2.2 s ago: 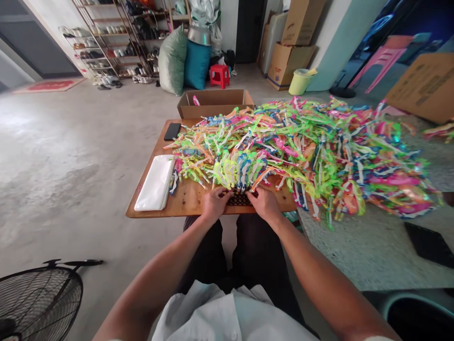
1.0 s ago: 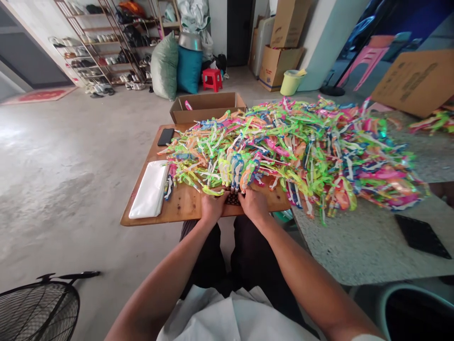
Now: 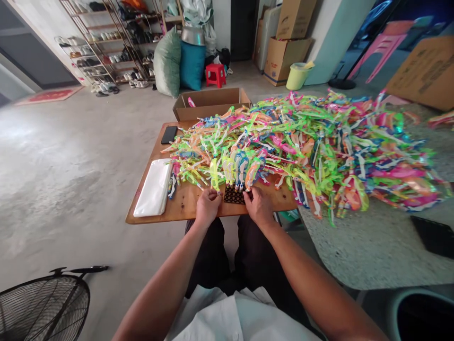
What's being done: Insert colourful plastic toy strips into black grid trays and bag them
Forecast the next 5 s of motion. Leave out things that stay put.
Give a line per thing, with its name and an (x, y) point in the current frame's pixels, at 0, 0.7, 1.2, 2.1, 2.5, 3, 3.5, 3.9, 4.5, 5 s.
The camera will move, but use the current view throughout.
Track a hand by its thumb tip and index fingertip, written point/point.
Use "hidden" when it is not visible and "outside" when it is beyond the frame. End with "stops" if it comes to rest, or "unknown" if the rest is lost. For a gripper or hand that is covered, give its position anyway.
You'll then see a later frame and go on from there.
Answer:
yellow-green plastic toy strip: (214, 173) (217, 177) (221, 178) (220, 175) (228, 173) (231, 171) hidden hidden hidden hidden
left hand: (222, 194)/(217, 193) (226, 189)/(226, 192) (230, 190)/(229, 192) (230, 186)/(227, 190) (232, 190)/(230, 192) (235, 190)/(233, 194) (236, 189)/(233, 192) stops

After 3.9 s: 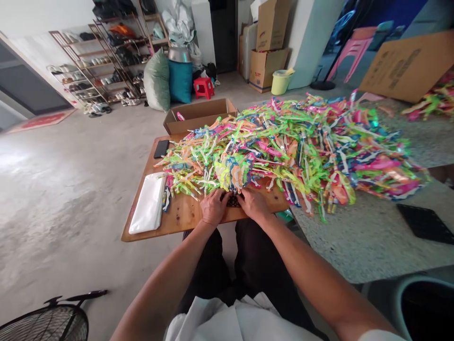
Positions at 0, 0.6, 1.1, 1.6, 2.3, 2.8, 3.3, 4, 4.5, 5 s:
green and white plastic toy strip: hidden hidden hidden hidden hidden (193, 178) (187, 181) (200, 177) (206, 181) (207, 182)
orange plastic toy strip: hidden hidden hidden hidden hidden hidden (261, 181) (270, 186) (256, 177) (253, 181)
left hand: (229, 192)/(225, 194) (228, 193)/(223, 195) (228, 193)/(225, 196) (228, 199)/(224, 203) (227, 199)/(224, 202) (202, 192)/(202, 196) (194, 195)/(189, 200) (216, 200)/(211, 202) (220, 199)/(217, 201) (222, 201)/(219, 202)
right hand: (238, 196)/(238, 193) (238, 196)/(238, 193) (238, 196)/(238, 194) (238, 199)/(239, 199) (237, 200)/(238, 200) (257, 172)/(258, 174) (256, 185)/(258, 189) (247, 200)/(248, 202) stops

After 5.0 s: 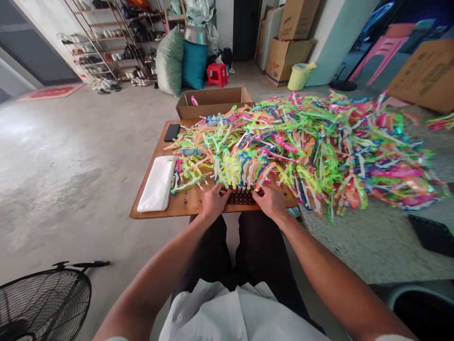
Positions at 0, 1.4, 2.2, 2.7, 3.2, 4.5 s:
green and white plastic toy strip: (217, 170) (227, 168) hidden hidden hidden hidden
orange plastic toy strip: (265, 174) (251, 170) hidden hidden hidden hidden
green and white plastic toy strip: hidden hidden (195, 179) (181, 192) (191, 168) (195, 191)
pink plastic toy strip: hidden hidden (272, 165) (289, 163) (280, 173) (271, 171)
left hand: (230, 191)/(227, 192) (232, 190)/(227, 195) (191, 185)/(190, 183) (173, 194)/(172, 192) (185, 173)/(183, 167) (215, 201)/(209, 198)
right hand: (253, 191)/(256, 194) (251, 192)/(251, 192) (276, 169)/(276, 176) (290, 159)/(292, 164) (281, 177)/(288, 182) (254, 189)/(258, 192)

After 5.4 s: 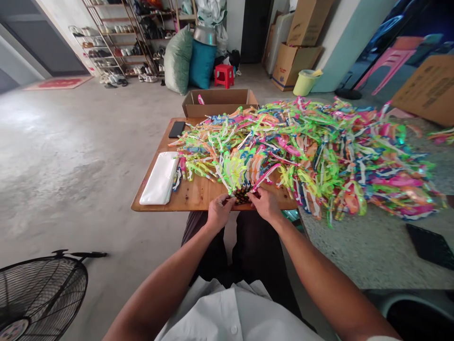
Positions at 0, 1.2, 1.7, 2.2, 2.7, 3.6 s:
green and white plastic toy strip: (223, 180) (216, 179) (230, 174) (230, 174) (227, 170) (227, 167)
pink plastic toy strip: (266, 176) (265, 176) (250, 174) (250, 173) (249, 171) (249, 167)

